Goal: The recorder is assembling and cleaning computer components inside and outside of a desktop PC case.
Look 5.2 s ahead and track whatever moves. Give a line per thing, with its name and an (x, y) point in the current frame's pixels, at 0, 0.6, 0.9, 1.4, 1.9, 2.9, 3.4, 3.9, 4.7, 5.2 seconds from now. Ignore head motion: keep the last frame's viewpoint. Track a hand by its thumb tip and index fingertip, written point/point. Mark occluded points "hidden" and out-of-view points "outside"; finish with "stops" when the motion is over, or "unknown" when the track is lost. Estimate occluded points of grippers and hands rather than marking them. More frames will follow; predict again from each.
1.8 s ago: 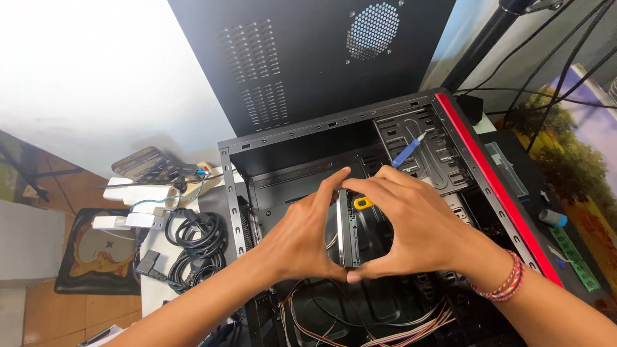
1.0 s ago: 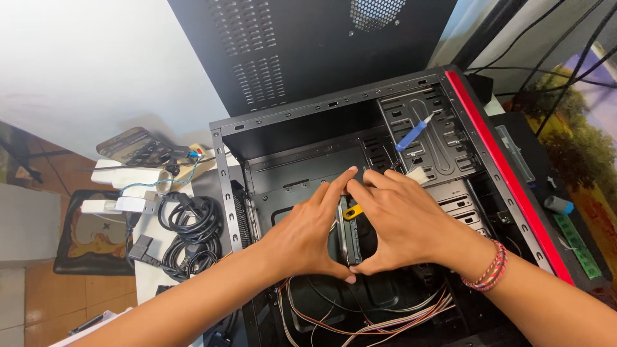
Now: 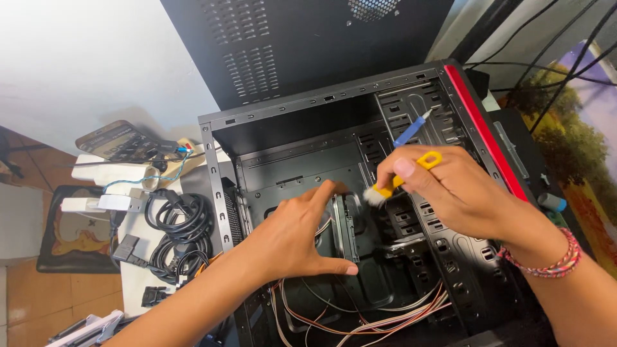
small yellow cleaning brush: (401, 177) (394, 206) (396, 201) (396, 199) (394, 219) (397, 223) (395, 205) (396, 216) (392, 201) (385, 208)
left hand: (361, 275)/(345, 191) (356, 264)/(347, 190) (357, 263)/(349, 190) (360, 265)/(350, 193) (359, 265)/(349, 193) (361, 265)/(349, 192) (362, 267)/(350, 193) (358, 267)/(346, 193) (360, 267)/(348, 191) (354, 273)/(348, 191)
right hand: (398, 163)/(390, 184) (391, 216)/(380, 212) (393, 218)/(378, 210) (386, 211)/(382, 206) (389, 222)/(382, 218) (392, 235)/(390, 234) (384, 218)/(385, 216) (388, 220)/(387, 224) (383, 203)/(379, 199) (379, 224)/(371, 219)

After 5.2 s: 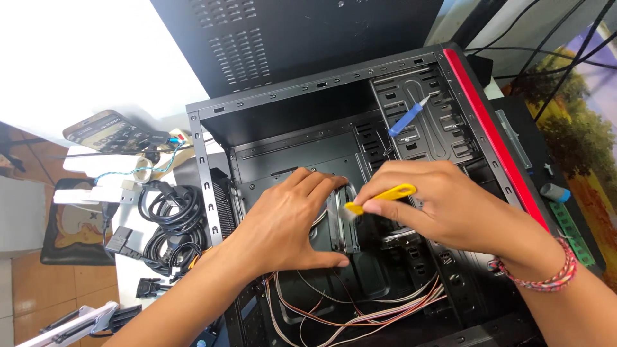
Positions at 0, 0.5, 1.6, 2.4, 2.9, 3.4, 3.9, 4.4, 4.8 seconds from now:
small yellow cleaning brush: (378, 200) (378, 201) (383, 171) (389, 181) (384, 178) (384, 172) (385, 196) (382, 204) (381, 220)
left hand: (347, 266)/(340, 182) (347, 267)/(340, 183) (352, 266)/(341, 160) (352, 267)/(340, 165) (353, 266)/(342, 156) (353, 267)/(343, 154) (353, 267)/(344, 158) (352, 267)/(344, 180) (344, 267)/(344, 181)
right hand: (372, 216)/(364, 211) (368, 220)/(362, 220) (376, 174)/(367, 171) (382, 182)/(371, 181) (380, 184)/(372, 179) (379, 174)/(371, 170) (380, 194)/(371, 193) (376, 219)/(368, 218) (378, 221)/(371, 219)

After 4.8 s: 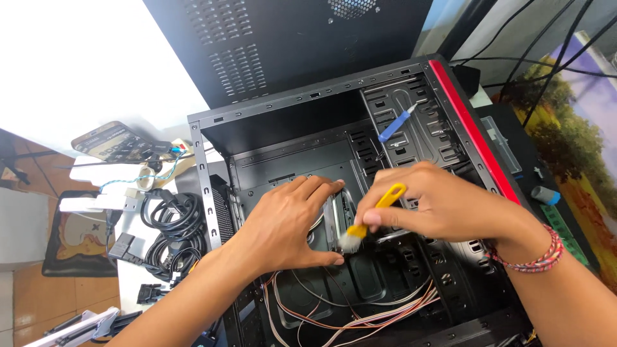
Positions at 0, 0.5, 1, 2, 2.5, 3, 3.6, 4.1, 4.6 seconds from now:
black and silver hard drive: (339, 222) (341, 226) (339, 227) (338, 242) (338, 243) (334, 234) (330, 236) (334, 234) (342, 228)
small yellow cleaning brush: (372, 217) (376, 191) (397, 170) (349, 173) (358, 192) (350, 174) hidden hidden (344, 169)
left hand: (339, 264)/(339, 183) (349, 272)/(335, 189) (349, 272)/(334, 190) (330, 287)/(342, 213) (323, 288)/(350, 218) (320, 274)/(344, 215) (320, 245)/(301, 188) (328, 219)/(304, 191) (340, 218)/(319, 180)
right hand: (369, 218)/(363, 217) (371, 192)/(365, 192) (382, 155)/(380, 175) (350, 183)/(334, 175) (350, 238)/(333, 181) (343, 240)/(340, 163) (348, 279)/(299, 175) (344, 277)/(307, 163) (340, 226)/(333, 145)

